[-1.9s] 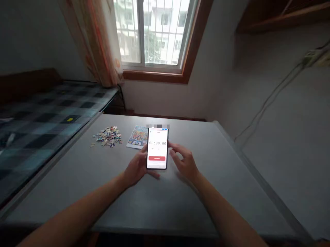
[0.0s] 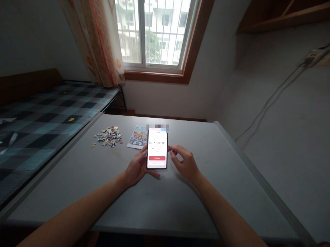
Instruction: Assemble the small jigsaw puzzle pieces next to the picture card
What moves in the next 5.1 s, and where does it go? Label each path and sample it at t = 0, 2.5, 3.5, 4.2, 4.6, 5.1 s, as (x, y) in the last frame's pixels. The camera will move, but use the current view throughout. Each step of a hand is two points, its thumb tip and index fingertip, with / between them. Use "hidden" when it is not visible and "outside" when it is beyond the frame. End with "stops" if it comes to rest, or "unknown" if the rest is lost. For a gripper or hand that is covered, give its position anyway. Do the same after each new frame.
picture card: (138, 137) (138, 137) (138, 137) (138, 137) (138, 137) (134, 128)
left hand: (150, 152)/(153, 142) (83, 145)/(86, 136) (157, 150)/(157, 139) (159, 156)/(160, 143) unknown
right hand: (171, 152)/(166, 148) (180, 145)/(177, 143) (180, 144)/(180, 138) unknown

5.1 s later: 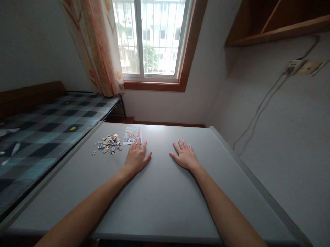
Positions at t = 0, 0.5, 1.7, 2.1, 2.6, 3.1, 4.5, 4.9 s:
picture card: (133, 135) (132, 130) (132, 131) (132, 131) (132, 131) (132, 131) (132, 130) (124, 138)
pile of jigsaw puzzle pieces: (109, 143) (109, 143) (111, 143) (114, 145) (124, 149) (146, 147) (156, 138) (156, 138)
left hand: (150, 153)/(147, 143) (145, 143)/(140, 137) (115, 138)/(115, 132) (120, 147)/(120, 138) (128, 156)/(129, 146) (151, 152)/(151, 144) (138, 140)/(136, 136) (127, 150)/(127, 145)

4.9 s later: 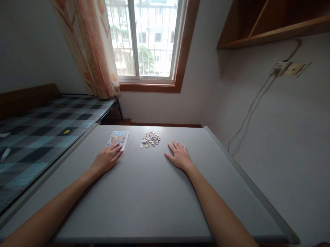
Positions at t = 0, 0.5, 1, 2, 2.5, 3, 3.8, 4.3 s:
left hand: (121, 152)/(122, 147) (142, 153)/(143, 146) (139, 147)/(140, 149) (144, 154)/(146, 147) (146, 157)/(149, 150) stops
right hand: (165, 154)/(168, 144) (157, 154)/(159, 145) (155, 151)/(156, 144) (153, 157)/(153, 146) (152, 158)/(153, 148) stops

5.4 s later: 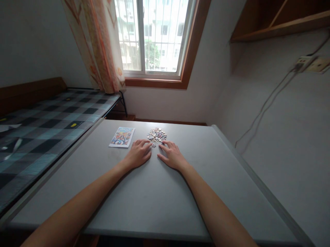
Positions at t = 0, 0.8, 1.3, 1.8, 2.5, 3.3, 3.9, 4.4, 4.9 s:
left hand: (150, 152)/(153, 145) (151, 152)/(152, 145) (150, 151)/(152, 143) (150, 150)/(151, 144) (153, 155)/(156, 148) (153, 154)/(154, 145) (155, 156)/(158, 147) (155, 144)/(156, 143) (157, 154)/(160, 148)
right hand: (158, 155)/(158, 146) (158, 145)/(156, 140) (160, 145)/(158, 144) (164, 142)/(161, 138) (172, 141)/(171, 143) (158, 146)/(157, 145) (158, 147)/(155, 143) (159, 146)/(156, 143) (161, 145)/(158, 140)

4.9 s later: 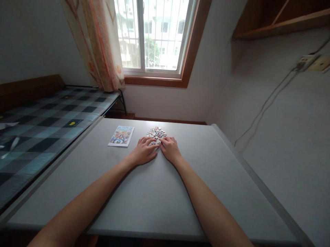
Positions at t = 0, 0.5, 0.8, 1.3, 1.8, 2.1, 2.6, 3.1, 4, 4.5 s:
left hand: (156, 153)/(160, 147) (156, 153)/(160, 148) (156, 153)/(161, 147) (156, 153)/(161, 147) (158, 156)/(163, 149) (157, 155)/(163, 145) (155, 152)/(158, 140) stops
right hand: (161, 144)/(158, 139) (161, 145)/(159, 139) (160, 144)/(161, 143) (160, 144)/(161, 144) (170, 139)/(169, 137) (173, 139)/(171, 136) (170, 139)/(170, 135) (160, 140)/(163, 134) (167, 138)/(168, 134) (165, 140)/(165, 138)

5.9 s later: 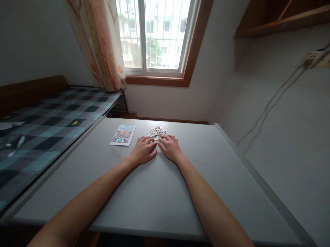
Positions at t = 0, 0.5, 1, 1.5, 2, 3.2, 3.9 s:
left hand: (156, 150)/(158, 145) (156, 150)/(158, 145) (156, 149)/(159, 144) (155, 149)/(158, 142) (156, 150)/(159, 144) (156, 147)/(158, 138) (156, 147)/(157, 141)
right hand: (158, 143)/(158, 140) (157, 146)/(155, 143) (158, 146)/(156, 144) (160, 144)/(157, 140) (174, 138)/(174, 134) (154, 141)/(154, 136) (155, 141)/(154, 138)

